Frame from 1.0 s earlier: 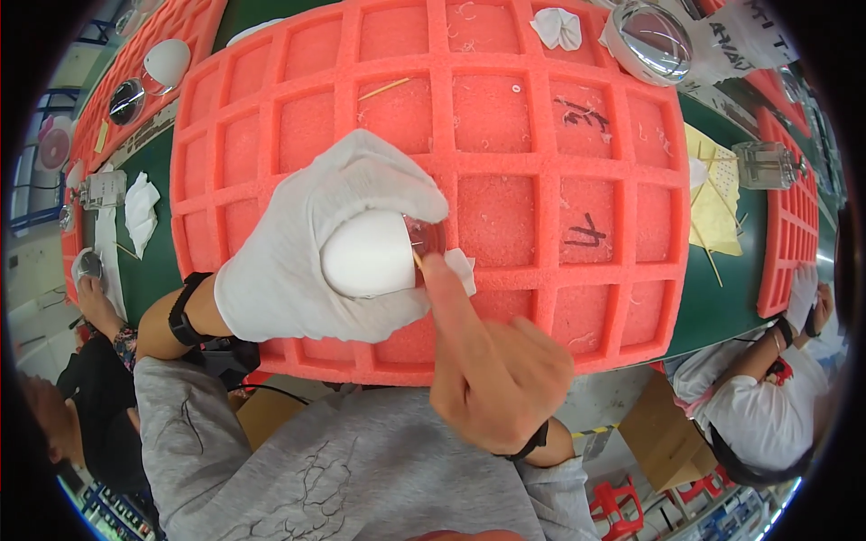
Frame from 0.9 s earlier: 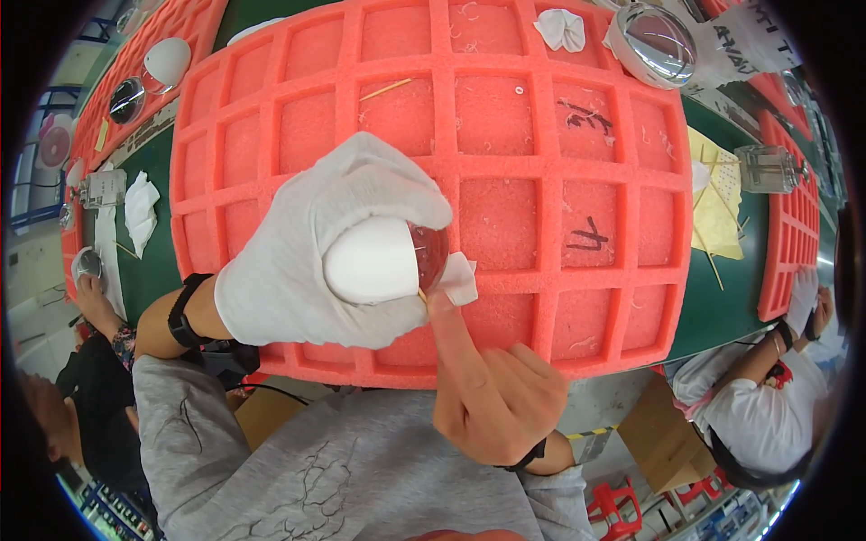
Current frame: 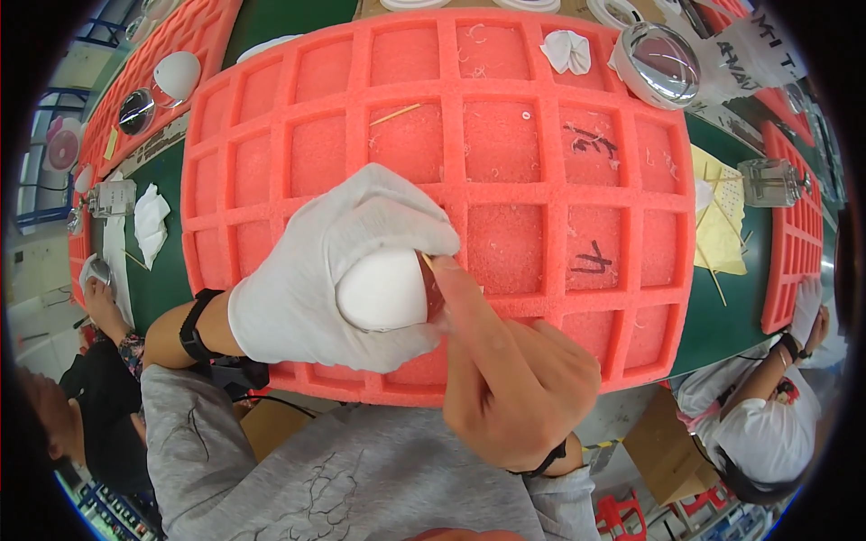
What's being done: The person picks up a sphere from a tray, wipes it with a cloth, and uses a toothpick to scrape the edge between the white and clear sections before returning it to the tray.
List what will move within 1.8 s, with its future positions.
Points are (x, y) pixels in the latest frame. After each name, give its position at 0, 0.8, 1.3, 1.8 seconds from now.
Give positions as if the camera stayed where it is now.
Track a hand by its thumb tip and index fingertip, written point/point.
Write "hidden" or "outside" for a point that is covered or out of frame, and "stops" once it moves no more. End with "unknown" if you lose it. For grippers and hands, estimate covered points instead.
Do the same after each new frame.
white and clear sphere: (390, 288) (427, 268) (412, 304) (345, 361)
wooden toothpick: (428, 261) (448, 332) (450, 356) (429, 372)
small white cloth: (465, 314) (465, 314) (429, 313) (421, 317)
left hand: (425, 325)/(455, 249) (447, 317)/(473, 220) (429, 332)/(458, 256) (380, 405)/(420, 308)
right hand: (481, 330)/(455, 270) (477, 388)/(482, 342) (464, 405)/(477, 365) (430, 409)/(431, 394)

